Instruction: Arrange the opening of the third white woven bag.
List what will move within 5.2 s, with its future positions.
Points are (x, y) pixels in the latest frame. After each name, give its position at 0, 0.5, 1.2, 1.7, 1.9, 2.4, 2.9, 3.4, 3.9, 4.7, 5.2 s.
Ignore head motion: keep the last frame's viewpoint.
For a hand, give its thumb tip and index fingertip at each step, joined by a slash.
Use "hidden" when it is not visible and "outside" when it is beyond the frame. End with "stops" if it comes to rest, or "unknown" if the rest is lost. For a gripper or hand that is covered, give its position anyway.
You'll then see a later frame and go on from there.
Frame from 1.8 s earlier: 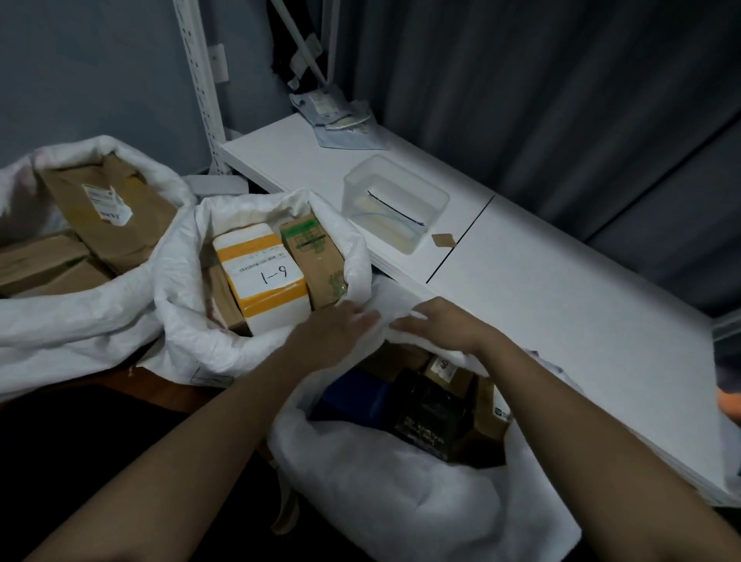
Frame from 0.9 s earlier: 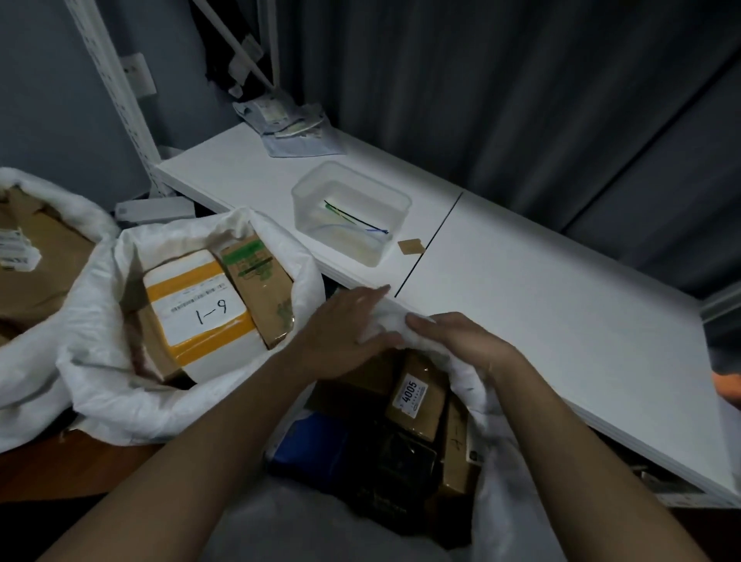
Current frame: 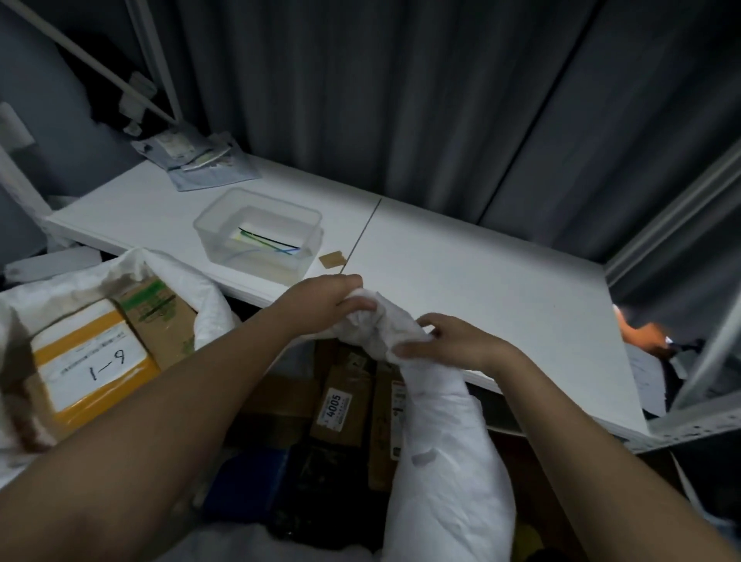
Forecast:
white woven bag of parcels: (359, 440) (372, 433) (327, 448) (319, 472) (310, 476) (334, 499) (327, 492) (322, 489) (312, 509) (312, 510) (325, 486)
left hand: (377, 301)/(356, 302) (347, 263)/(334, 264) (461, 307)/(435, 335) (496, 335)/(471, 334) (466, 372)/(456, 359) (491, 417)/(474, 399) (464, 429)/(458, 424) (453, 478)/(454, 445) (414, 518)/(462, 474) (377, 467)/(381, 438) (352, 460)/(376, 409)
right hand: (391, 347)/(405, 337) (401, 274)/(403, 297) (449, 335)/(437, 332) (478, 388)/(460, 380) (483, 383)/(475, 395) (492, 402)/(489, 423) (479, 433)/(484, 442) (464, 471)/(463, 449) (440, 477)/(440, 473) (395, 461)/(388, 458) (442, 445)/(404, 419)

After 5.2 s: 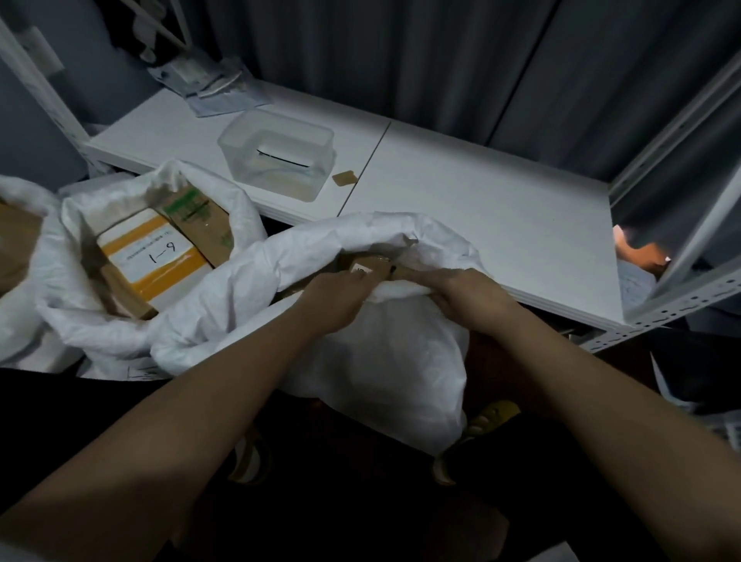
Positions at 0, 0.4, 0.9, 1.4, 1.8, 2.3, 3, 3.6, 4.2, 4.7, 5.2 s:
white woven bag of parcels: (342, 324) (348, 316) (338, 326) (347, 326) (378, 334) (356, 303) (341, 315) (343, 323) (329, 323) (356, 334) (332, 322)
left hand: (362, 310)/(380, 271) (364, 325)/(364, 322) (372, 340)/(369, 325) (438, 260)/(438, 247) (424, 209)/(403, 221) (413, 188)/(396, 192) (378, 204)/(365, 202) (373, 243)/(371, 235) (374, 267)/(386, 240) (383, 229)/(391, 210) (496, 283)/(467, 288)
right hand: (432, 295)/(403, 276) (394, 334)/(389, 309) (445, 323)/(449, 303) (502, 285)/(509, 276) (471, 233)/(465, 241) (454, 199)/(461, 227) (408, 223)/(400, 240) (414, 238)/(404, 253) (427, 252)/(429, 244) (447, 301)/(462, 282) (505, 288)/(495, 279)

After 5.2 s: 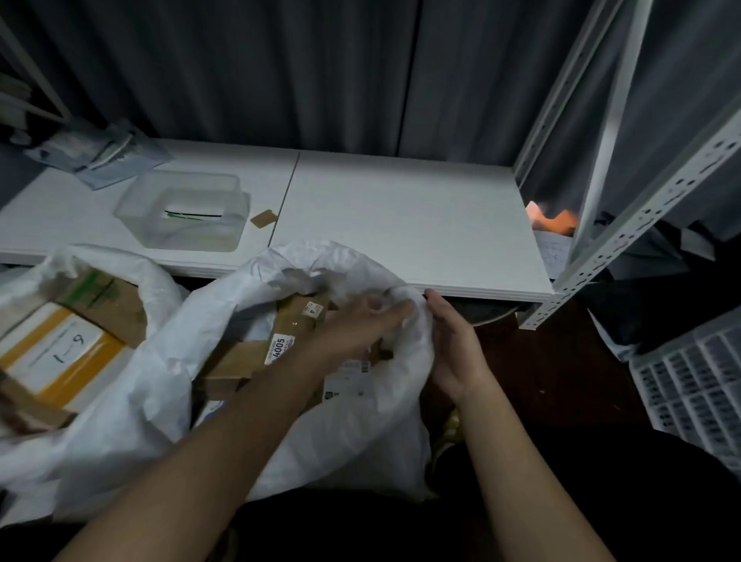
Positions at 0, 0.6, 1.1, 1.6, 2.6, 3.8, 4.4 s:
white woven bag of parcels: (261, 382) (269, 392) (262, 392) (270, 389) (274, 399) (278, 440) (289, 449)
left hand: (411, 300)/(392, 307) (403, 313)/(405, 296) (385, 327)/(399, 314) (378, 353)/(375, 343) (336, 403)/(334, 384) (296, 430)/(306, 418) (211, 453)/(209, 459)
right hand: (422, 301)/(416, 292) (414, 338)/(404, 323) (397, 346)/(388, 346) (392, 345)/(369, 368) (341, 414)/(324, 379) (326, 446)/(304, 398) (340, 421)/(332, 408)

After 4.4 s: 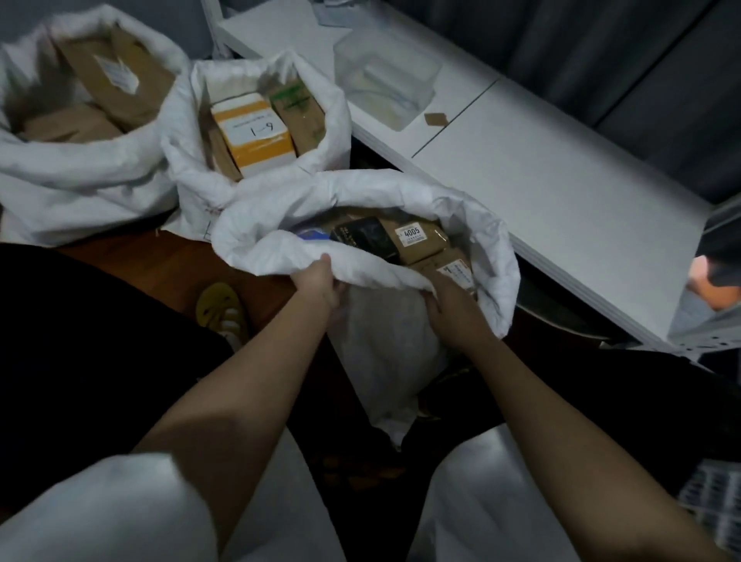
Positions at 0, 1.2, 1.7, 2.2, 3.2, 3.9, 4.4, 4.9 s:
white woven bag of parcels: (376, 284) (410, 265) (407, 266) (392, 261) (378, 218) (362, 201) (363, 227) (361, 230)
left hand: (329, 249)/(318, 257) (323, 217)/(324, 214) (296, 191)/(306, 197) (297, 170)/(297, 191) (335, 125)/(333, 118) (307, 123)/(307, 125) (329, 127)/(327, 143) (361, 149)/(359, 145)
right hand: (426, 287)/(423, 278) (350, 237)/(357, 232) (354, 197)/(345, 189) (343, 193)/(347, 184) (346, 124)/(343, 87) (360, 119)/(367, 90) (363, 108)/(369, 133) (383, 139)/(384, 144)

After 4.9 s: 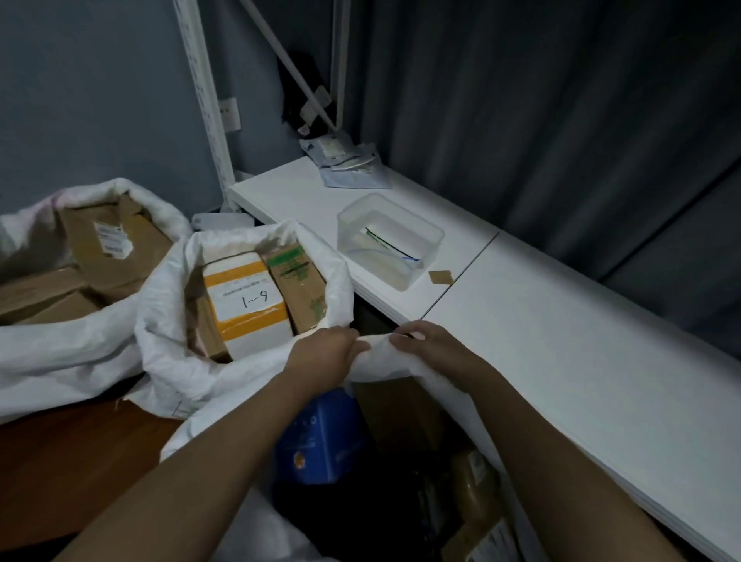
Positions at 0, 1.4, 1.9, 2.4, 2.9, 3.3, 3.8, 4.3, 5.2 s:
white woven bag of parcels: (365, 458) (389, 477) (389, 481) (419, 476) (415, 535) (408, 545) (410, 554) outside (408, 539)
left hand: (366, 349)/(362, 339) (382, 344)/(365, 324) (397, 358)/(386, 357) (445, 327)/(436, 325) (352, 428)/(318, 396) (292, 455)/(263, 396) outside/(333, 551) outside/(309, 530) (327, 542)/(267, 541)
right hand: (392, 339)/(392, 338) (501, 368)/(487, 376) (457, 386)/(464, 378) (566, 384)/(534, 392) (519, 459)/(550, 431) (547, 552)/(574, 506) outside outside outside

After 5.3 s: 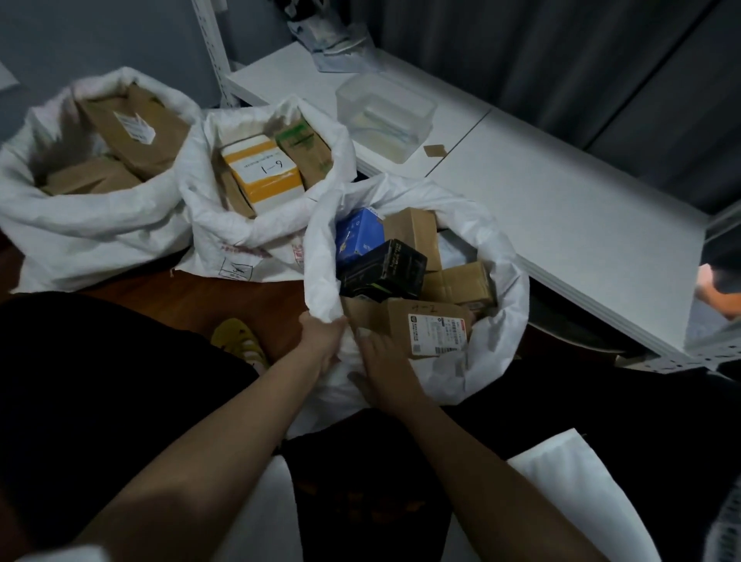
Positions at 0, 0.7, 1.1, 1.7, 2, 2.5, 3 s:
white woven bag of parcels: (408, 301) (394, 298) (399, 295) (391, 290) stops
left hand: (345, 316)/(323, 317) (287, 284)/(295, 294) (295, 302)/(282, 282) (312, 281)/(312, 283) (303, 293)/(291, 291) (302, 252)/(304, 264) (316, 248)/(307, 260)
right hand: (349, 377)/(355, 351) (475, 332)/(469, 334) (488, 333)/(490, 332) (482, 332)/(475, 327) (482, 331)/(507, 318) (358, 256)/(336, 228) (315, 248)/(322, 245)

